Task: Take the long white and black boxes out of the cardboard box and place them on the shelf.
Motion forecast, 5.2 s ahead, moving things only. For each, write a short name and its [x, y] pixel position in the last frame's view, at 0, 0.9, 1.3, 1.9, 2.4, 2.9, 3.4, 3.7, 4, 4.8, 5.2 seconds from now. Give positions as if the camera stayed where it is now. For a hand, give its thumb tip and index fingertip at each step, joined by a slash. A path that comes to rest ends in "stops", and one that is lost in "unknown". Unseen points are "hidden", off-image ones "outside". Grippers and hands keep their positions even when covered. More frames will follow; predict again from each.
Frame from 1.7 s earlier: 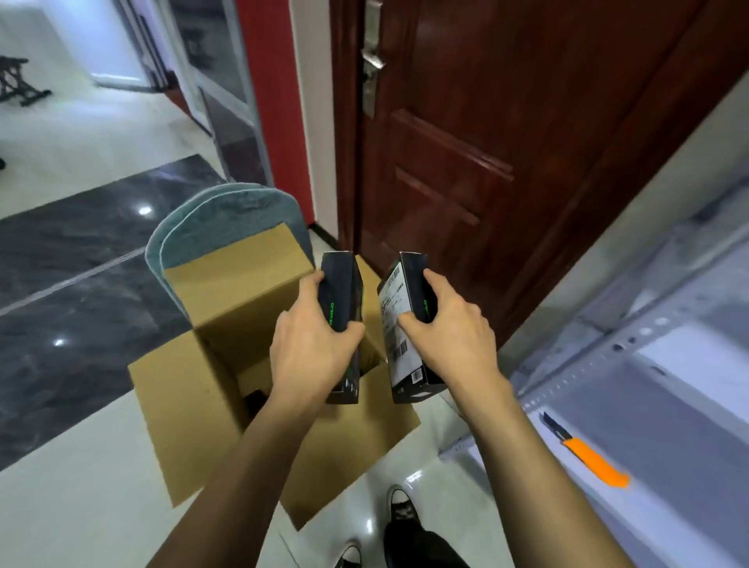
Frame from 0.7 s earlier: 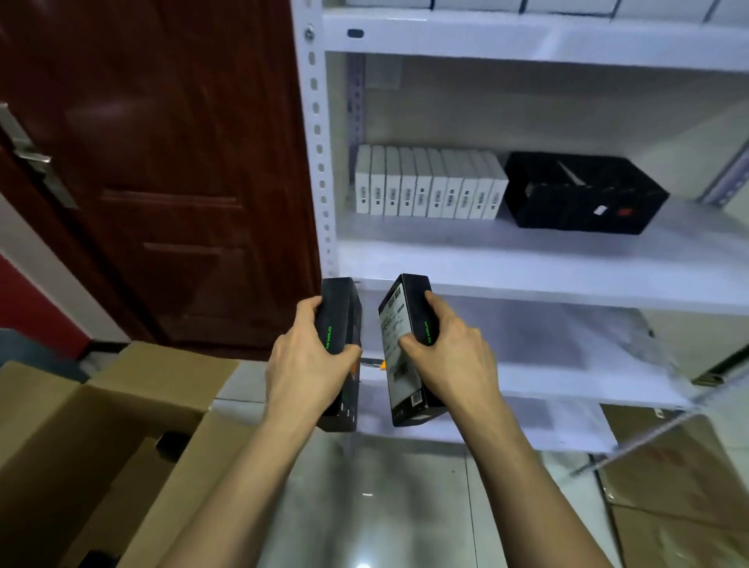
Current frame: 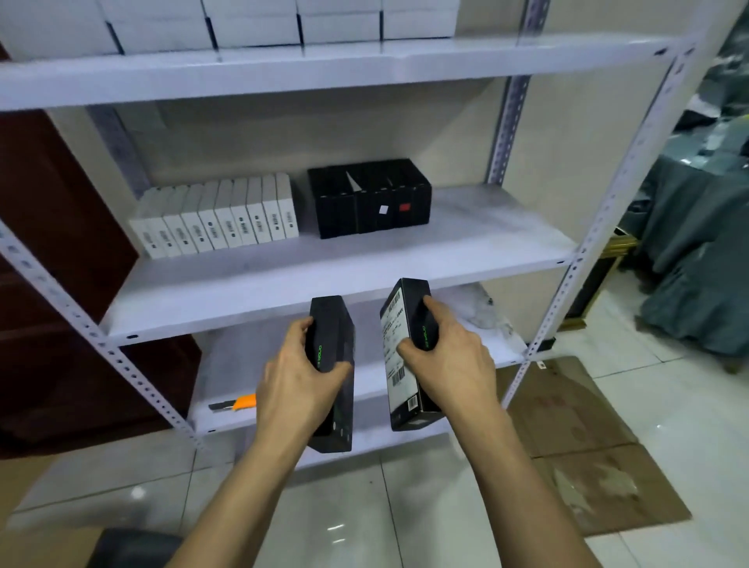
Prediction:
long black box with green logo: [334, 370] [434, 284] [426, 262] [434, 252] [458, 232] [462, 213] [457, 198] [445, 192] [437, 185] [440, 176] [439, 182]
long black box with white label: [410, 353] [477, 278] [459, 257] [460, 250] [480, 232] [481, 212] [473, 201] [465, 194] [455, 187] [455, 180] [456, 181]
left hand: [345, 360]/[315, 314] [450, 265]/[419, 232] [445, 240]/[417, 218] [440, 227]/[426, 215] [460, 221]/[455, 203] [466, 202]/[468, 194] [479, 201]/[463, 200] [456, 205]/[452, 192] [445, 202]/[444, 188] [451, 195]/[445, 166] [446, 204]/[435, 192]
right hand: [404, 337]/[427, 290] [475, 254]/[497, 231] [451, 236]/[466, 229] [471, 225]/[475, 218] [501, 216]/[492, 208] [495, 203]/[489, 187] [490, 192]/[483, 185] [479, 192]/[475, 178] [469, 182]/[466, 177] [467, 186]/[471, 171] [468, 197]/[468, 188]

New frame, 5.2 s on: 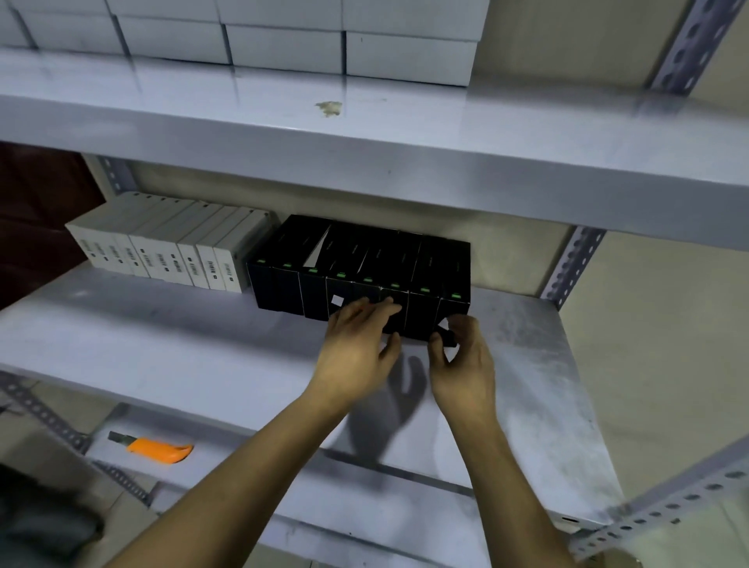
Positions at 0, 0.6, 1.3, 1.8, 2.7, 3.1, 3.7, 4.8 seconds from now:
left hand: [392, 336]/[392, 309] [267, 350]/[264, 326] outside outside outside outside outside outside
right hand: [438, 334]/[447, 319] [299, 332]/[305, 308] [6, 374]/[8, 349] outside outside outside outside outside

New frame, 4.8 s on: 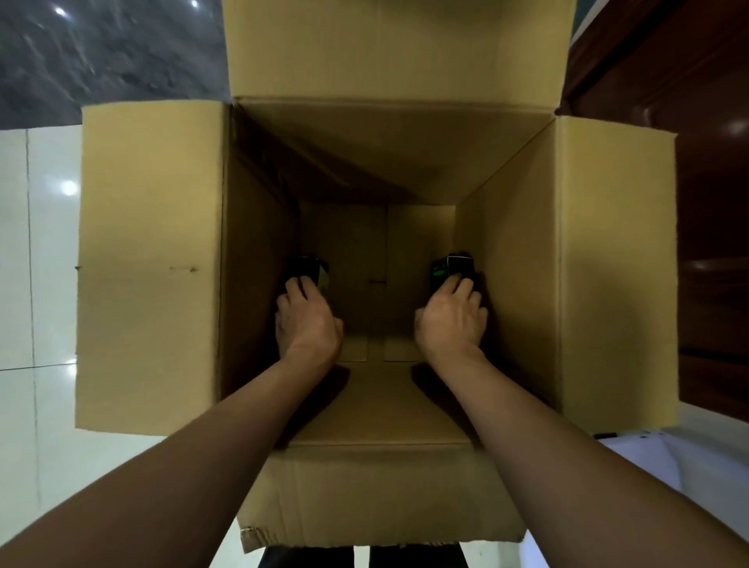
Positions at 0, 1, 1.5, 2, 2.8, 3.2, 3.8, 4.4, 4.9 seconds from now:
long black box with white side: [309, 287] [314, 291] [330, 284] [322, 262] hidden hidden hidden hidden hidden
long black box with green stripe: [453, 287] [452, 288] [444, 283] [475, 271] outside hidden hidden hidden hidden
left hand: [330, 317]/[302, 273] [325, 321]/[331, 268] [345, 305]/[341, 232] [353, 282]/[341, 193] unknown
right hand: [424, 310]/[460, 273] [430, 319]/[442, 251] [419, 287]/[454, 218] [447, 279]/[524, 180] unknown

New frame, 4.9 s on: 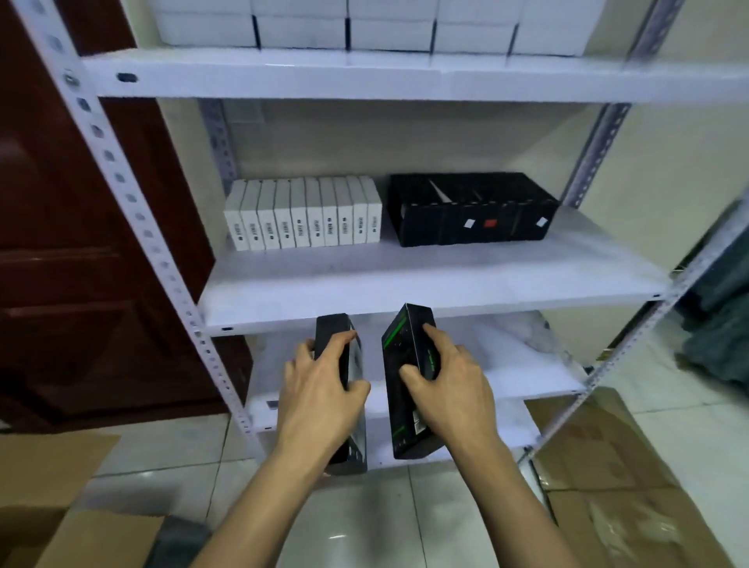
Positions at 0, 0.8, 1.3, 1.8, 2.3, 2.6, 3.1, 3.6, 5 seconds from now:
long black box with white side: [343, 392] [538, 340] [534, 274] [540, 269] [556, 267] [572, 263] [595, 246] [595, 229] [562, 197]
long black box with green stripe: [411, 381] [574, 349] [563, 282] [562, 280] [577, 279] [591, 279] [605, 261] [600, 239] [568, 202]
left hand: [363, 374]/[357, 321] [560, 320]/[563, 277] [554, 256]/[545, 216] [557, 246]/[544, 223] [561, 250]/[560, 231] [581, 247]/[583, 234] [602, 231]/[605, 228] [601, 212]/[598, 212] [570, 214]/[567, 185]
right hand: [415, 362]/[437, 317] [592, 322]/[619, 289] [568, 255]/[592, 232] [568, 243]/[577, 231] [591, 244]/[599, 237] [610, 243]/[615, 238] [628, 234]/[638, 224] [632, 221]/[619, 211] [599, 199]/[590, 192]

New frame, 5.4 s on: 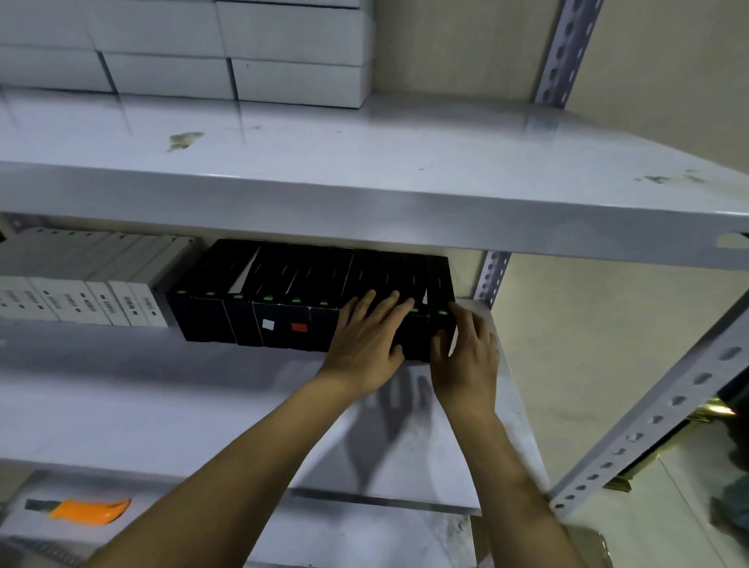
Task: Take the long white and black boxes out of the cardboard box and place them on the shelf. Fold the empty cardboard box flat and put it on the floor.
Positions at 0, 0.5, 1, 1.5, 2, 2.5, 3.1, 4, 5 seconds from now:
left hand: [399, 340]/[407, 293] [346, 362]/[345, 321] [269, 394]/[267, 355] [88, 460]/[81, 415] outside outside outside outside outside
right hand: [443, 335]/[447, 307] [395, 352]/[396, 320] [311, 373]/[312, 342] [151, 418]/[146, 388] outside outside outside outside outside

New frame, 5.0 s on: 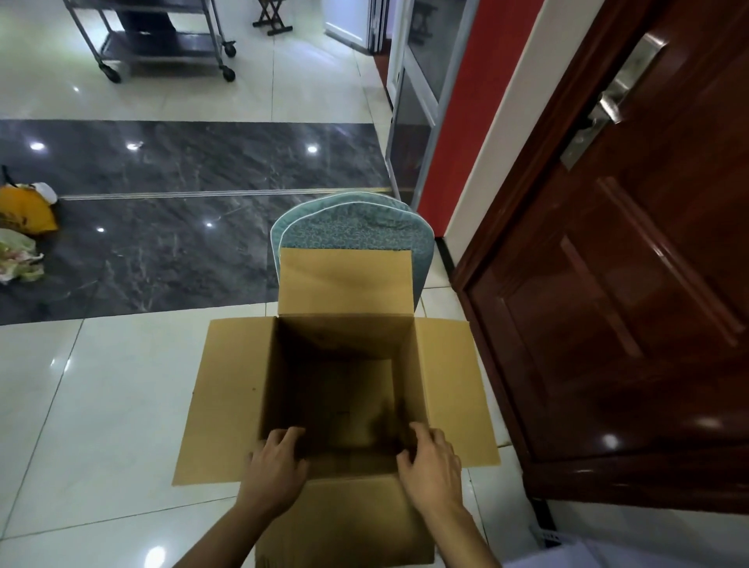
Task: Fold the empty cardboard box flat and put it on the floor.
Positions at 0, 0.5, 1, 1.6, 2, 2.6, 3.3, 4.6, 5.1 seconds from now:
open brown cardboard box: [343, 396] [343, 396] [345, 396] [346, 404] [351, 431] [358, 472] [356, 466] [357, 458] [365, 481]
left hand: [308, 456]/[304, 424] [305, 472]/[292, 445] [286, 500]/[267, 475] [279, 512]/[266, 475] [283, 522]/[268, 479] [266, 476]/[265, 449] [225, 435]/[259, 411] outside/[267, 531] [308, 564]/[282, 512]
right hand: [401, 445]/[412, 416] [412, 465]/[429, 427] [402, 491]/[433, 445] [419, 496]/[432, 464] [444, 496]/[454, 459] [444, 467]/[459, 434] [502, 404]/[462, 398] [421, 560]/[445, 530] [445, 521]/[464, 503]

